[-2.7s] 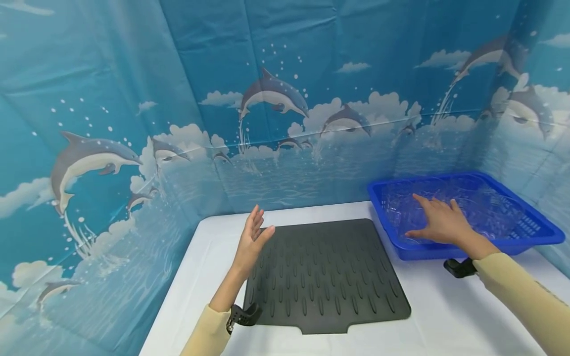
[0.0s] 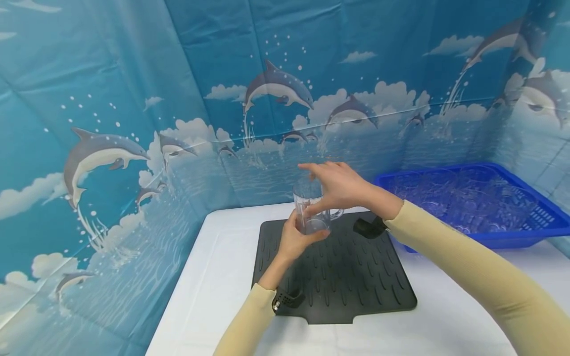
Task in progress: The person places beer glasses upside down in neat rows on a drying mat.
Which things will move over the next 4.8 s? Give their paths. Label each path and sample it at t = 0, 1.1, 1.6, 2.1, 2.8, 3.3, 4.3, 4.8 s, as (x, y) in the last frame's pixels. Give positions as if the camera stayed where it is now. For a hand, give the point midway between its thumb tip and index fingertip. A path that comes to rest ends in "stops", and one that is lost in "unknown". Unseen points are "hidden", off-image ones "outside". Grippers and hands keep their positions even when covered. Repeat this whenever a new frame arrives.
clear glass beer mug: (312, 207) (293, 206) (290, 232) (281, 228) (275, 229) stops
clear glass beer mug: hidden hidden hidden hidden (462, 216) (465, 213) (456, 173) (371, 185)
left hand: (327, 217) (295, 213) (290, 215) (290, 213) (283, 218) (280, 215) (280, 218) (297, 223)
right hand: (310, 189) (401, 181) (399, 185) (410, 190) (447, 196) (470, 199) (460, 146) (375, 158)

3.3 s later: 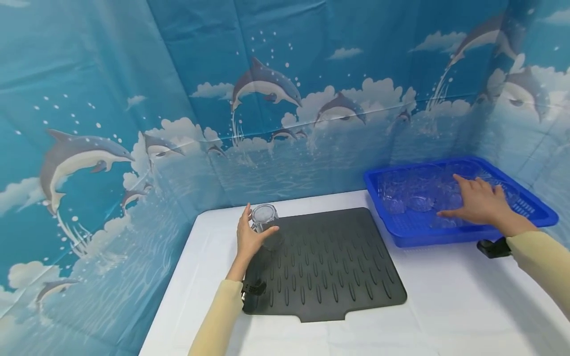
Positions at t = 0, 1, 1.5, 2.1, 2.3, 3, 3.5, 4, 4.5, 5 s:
clear glass beer mug: (452, 207) (442, 168) (359, 183) (324, 205) (322, 207) (302, 208) (295, 232) (310, 223) (310, 221) (306, 218)
left hand: (271, 214) (270, 217) (287, 221) (334, 215) (335, 216) (307, 216) (306, 213) (323, 206) (321, 206) (300, 207)
right hand: (456, 193) (445, 141) (363, 155) (325, 178) (321, 181) (384, 167) (418, 158) (447, 165) (504, 183) (502, 186)

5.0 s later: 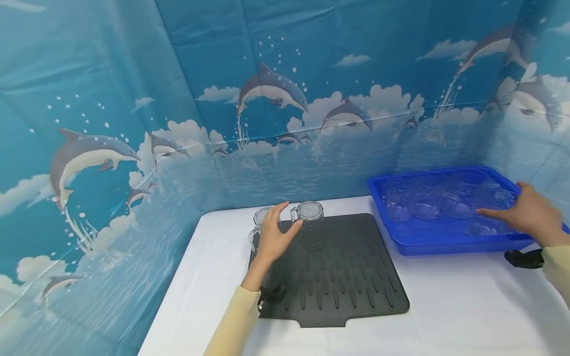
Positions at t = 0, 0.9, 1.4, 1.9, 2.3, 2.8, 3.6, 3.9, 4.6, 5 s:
clear glass beer mug: (492, 211) (418, 170) (355, 188) (332, 198) (329, 196) (324, 236) (360, 222) (359, 223) (354, 224) (354, 224)
left hand: (304, 211) (290, 218) (293, 221) (342, 212) (335, 212) (331, 208) (375, 202) (373, 206) (362, 208) (313, 222)
right hand: (511, 197) (429, 138) (359, 148) (335, 162) (345, 160) (439, 137) (517, 159) (500, 167) (419, 175) (403, 180)

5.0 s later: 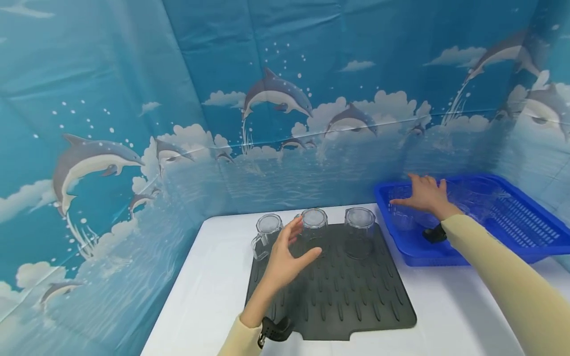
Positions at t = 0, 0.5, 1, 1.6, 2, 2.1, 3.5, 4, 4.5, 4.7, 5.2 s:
clear glass beer mug: (406, 208) (406, 205) (411, 172) (353, 199) (330, 211) (327, 213) (292, 258) (274, 268) (273, 275) (274, 275) (282, 274)
left hand: (318, 231) (293, 243) (307, 247) (319, 250) (336, 231) (337, 228) (295, 236) (282, 248) (282, 257) stops
right hand: (409, 187) (413, 179) (414, 142) (348, 166) (327, 181) (324, 183) (430, 152) (439, 161) (444, 182) stops

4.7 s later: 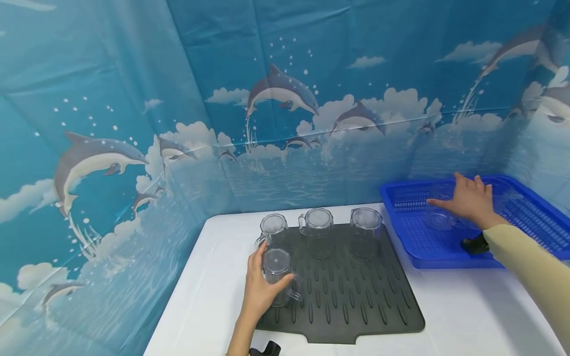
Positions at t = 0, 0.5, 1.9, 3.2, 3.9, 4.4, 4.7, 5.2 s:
clear glass beer mug: (444, 206) (446, 206) (423, 176) (362, 201) (342, 228) (326, 264) (328, 272) (321, 276)
left hand: (288, 257) (285, 258) (288, 264) (298, 251) (341, 231) (335, 243) (340, 251) (338, 251)
right hand: (452, 186) (453, 182) (429, 150) (366, 171) (365, 182) (456, 154) (509, 166) (499, 185)

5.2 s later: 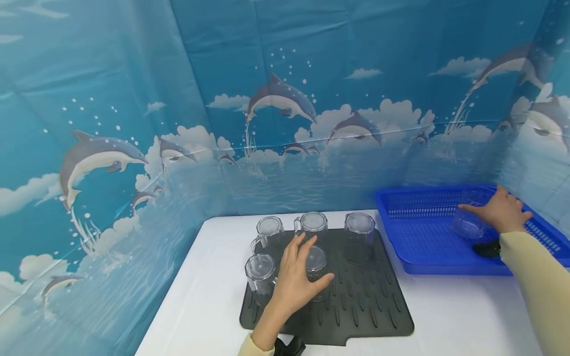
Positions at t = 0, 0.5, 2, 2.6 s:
clear glass beer mug: (475, 214) (468, 185) (370, 231) (371, 278)
left hand: (330, 254) (319, 249) (358, 225) (389, 258)
right hand: (490, 195) (491, 162) (415, 164) (433, 167)

